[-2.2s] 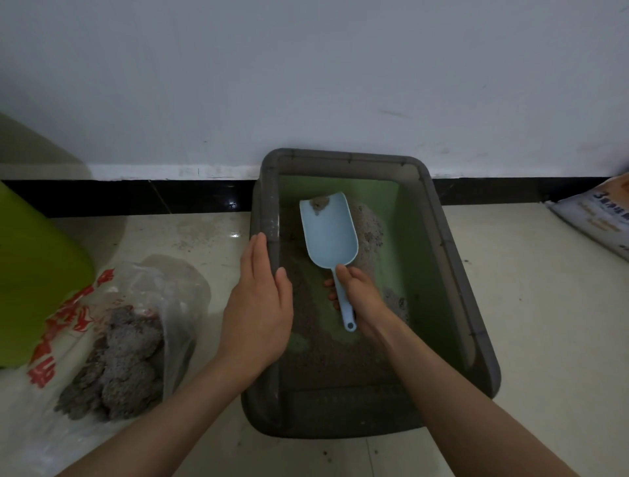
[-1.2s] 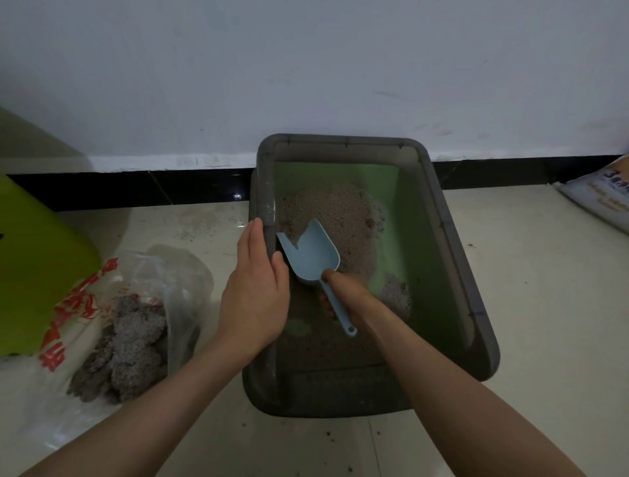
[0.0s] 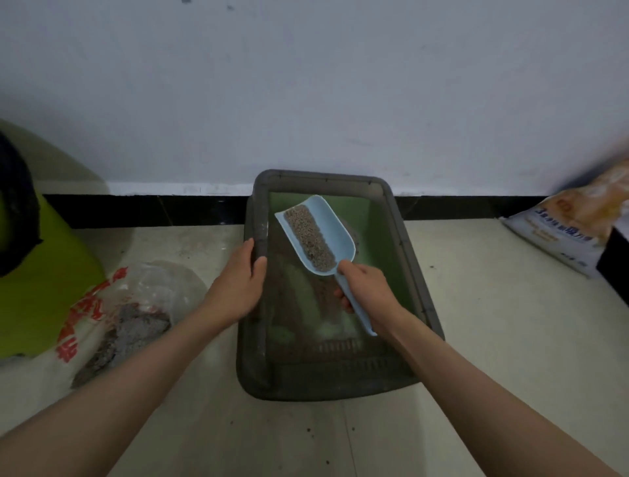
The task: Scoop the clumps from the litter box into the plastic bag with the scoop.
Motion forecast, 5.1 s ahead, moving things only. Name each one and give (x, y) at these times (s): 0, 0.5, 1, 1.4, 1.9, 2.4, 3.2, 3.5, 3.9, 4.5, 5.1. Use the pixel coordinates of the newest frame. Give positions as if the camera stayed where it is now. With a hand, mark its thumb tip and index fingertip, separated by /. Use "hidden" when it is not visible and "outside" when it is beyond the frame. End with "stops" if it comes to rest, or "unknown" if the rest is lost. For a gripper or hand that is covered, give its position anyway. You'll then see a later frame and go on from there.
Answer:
light blue plastic scoop: (324, 248) (166, 331) (137, 341) (254, 272) (365, 308) (359, 272) (356, 248) (358, 243) (343, 256) (351, 228) (343, 222)
left hand: (269, 252)/(263, 240) (61, 368)/(32, 350) (44, 372)/(54, 370) (86, 328)/(94, 311) (284, 274)/(264, 242) (278, 254)/(267, 222) (279, 255)/(269, 221) (279, 255)/(269, 221) (277, 257)/(267, 223) (274, 257)/(262, 221) (273, 259)/(262, 222)
right hand: (337, 266)/(334, 281) (189, 337)/(195, 364) (159, 343)/(168, 332) (275, 286)/(278, 319) (365, 314)/(360, 328) (359, 285)/(350, 286) (357, 262)/(348, 270) (360, 262)/(351, 268) (350, 269)/(344, 284) (360, 230)/(354, 235) (350, 222)/(347, 228)

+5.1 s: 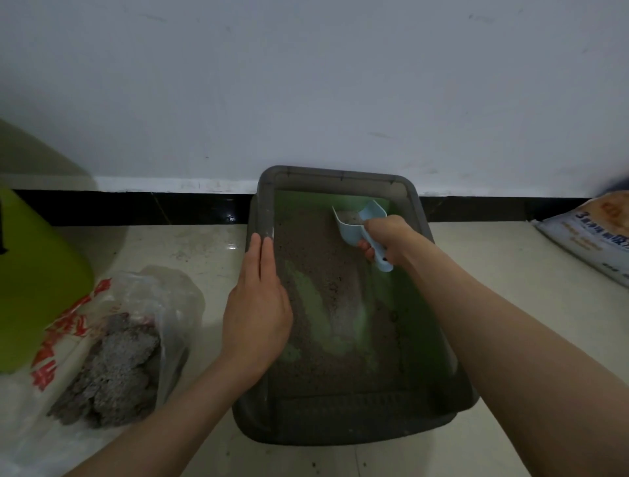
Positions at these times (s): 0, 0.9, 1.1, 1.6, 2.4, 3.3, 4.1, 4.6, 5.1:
light blue plastic scoop: (359, 227) (364, 224) (364, 226) (374, 241) (246, 293) (170, 295) (362, 346) (370, 300) (356, 245)
left hand: (276, 276)/(264, 231) (276, 277)/(264, 231) (276, 275)/(264, 231) (279, 274)/(266, 230) (113, 320)/(113, 284) (30, 370)/(23, 355) (281, 281)/(268, 240) stops
right hand: (367, 228)/(362, 234) (369, 225)/(367, 232) (368, 234)/(366, 240) (376, 258)/(366, 267) (271, 304)/(272, 345) (201, 310)/(220, 334) (380, 343)/(387, 359) (375, 307)/(369, 322) (359, 271)/(358, 263)

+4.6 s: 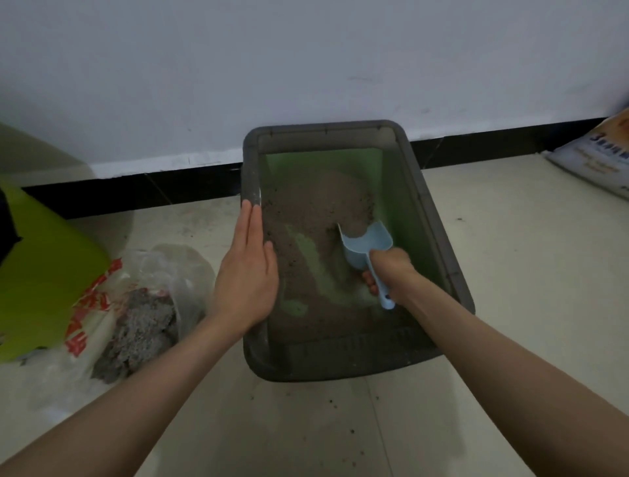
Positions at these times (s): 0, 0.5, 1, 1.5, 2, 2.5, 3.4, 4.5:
light blue plastic scoop: (367, 250) (349, 199) (343, 219) (300, 197) (324, 244) (360, 277) (321, 290) (335, 253)
right hand: (372, 256)/(367, 270) (354, 223)/(353, 216) (370, 235)/(366, 227) (311, 209)/(308, 202) (354, 240)/(355, 240) (381, 270)/(396, 285) (331, 287)/(357, 306) (353, 265)/(359, 286)

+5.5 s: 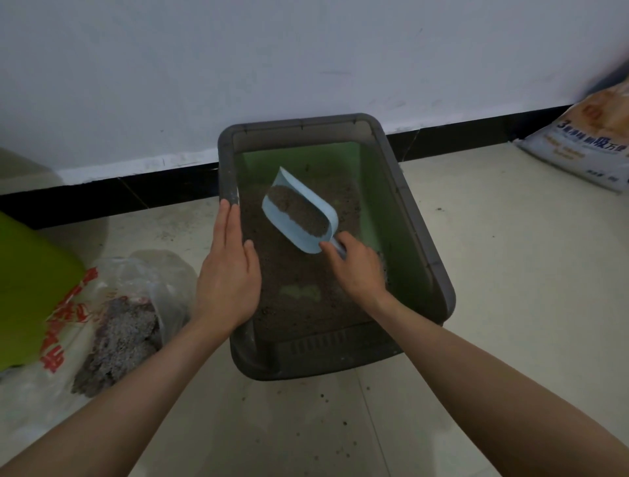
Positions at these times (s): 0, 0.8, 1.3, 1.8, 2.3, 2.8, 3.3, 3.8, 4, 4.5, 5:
light blue plastic scoop: (307, 218) (308, 245) (283, 241) (279, 235) (276, 236) (276, 235) (275, 235) (296, 232) (305, 219) (242, 214) (121, 339)
left hand: (252, 235)/(235, 197) (252, 235)/(234, 197) (253, 235)/(236, 198) (253, 236)/(238, 198) (248, 236)/(234, 199) (249, 236)/(234, 198) (249, 235)/(235, 198) (252, 233)/(234, 196) (251, 235)/(233, 197) (152, 294)/(148, 263) (61, 394)/(28, 361)
right hand: (322, 240)/(329, 248) (322, 253)/(322, 271) (298, 225)/(316, 235) (291, 217)/(311, 217) (276, 210)/(294, 208) (282, 206)/(300, 212) (284, 210)/(304, 217) (325, 233)/(334, 250) (336, 231)/(336, 248) (289, 221)/(295, 250) (143, 327)/(169, 318)

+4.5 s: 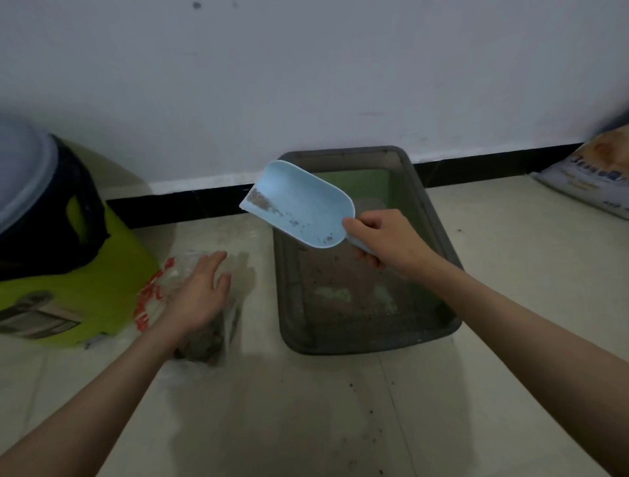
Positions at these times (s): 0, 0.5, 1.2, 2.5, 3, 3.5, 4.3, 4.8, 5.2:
light blue plastic scoop: (309, 210) (216, 296) (344, 194) (332, 243) (352, 236) (358, 223) (199, 293) (336, 201) (400, 238)
left hand: (229, 272)/(225, 250) (154, 346)/(131, 319) (267, 289)/(260, 256) (311, 264)/(295, 233) (308, 263)/(296, 234) (309, 261)/(291, 234) (149, 352)/(117, 322) (229, 296)/(220, 264) (324, 256)/(305, 221)
right hand: (344, 216)/(345, 241) (234, 287)/(248, 286) (368, 209)/(368, 230) (348, 249)/(351, 259) (367, 254)/(367, 266) (381, 240)/(380, 258) (232, 291)/(228, 284) (367, 211)/(378, 229) (419, 231)/(420, 229)

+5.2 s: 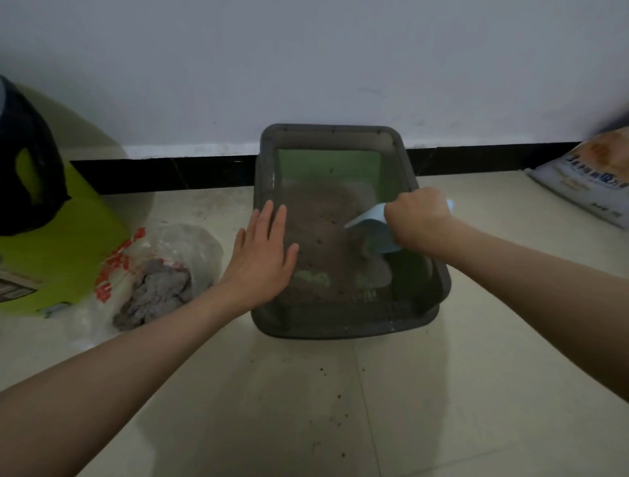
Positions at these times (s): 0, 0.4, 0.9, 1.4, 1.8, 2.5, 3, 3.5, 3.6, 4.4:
light blue plastic scoop: (378, 226) (365, 229) (393, 244) (358, 275) (368, 263) (360, 207) (363, 196) (323, 211) (321, 205) (326, 175)
left hand: (296, 240)/(279, 201) (288, 237)/(277, 200) (288, 235)/(279, 201) (286, 238)/(278, 204) (284, 237)/(278, 204) stops
right hand: (398, 220)/(400, 218) (387, 226)/(388, 227) (398, 232)/(401, 230) (373, 270)/(360, 275) (375, 265)/(363, 266) (361, 221)/(352, 224) (368, 216)/(362, 218) (338, 220)/(336, 229) (334, 213)/(332, 222) (333, 173)/(334, 178)

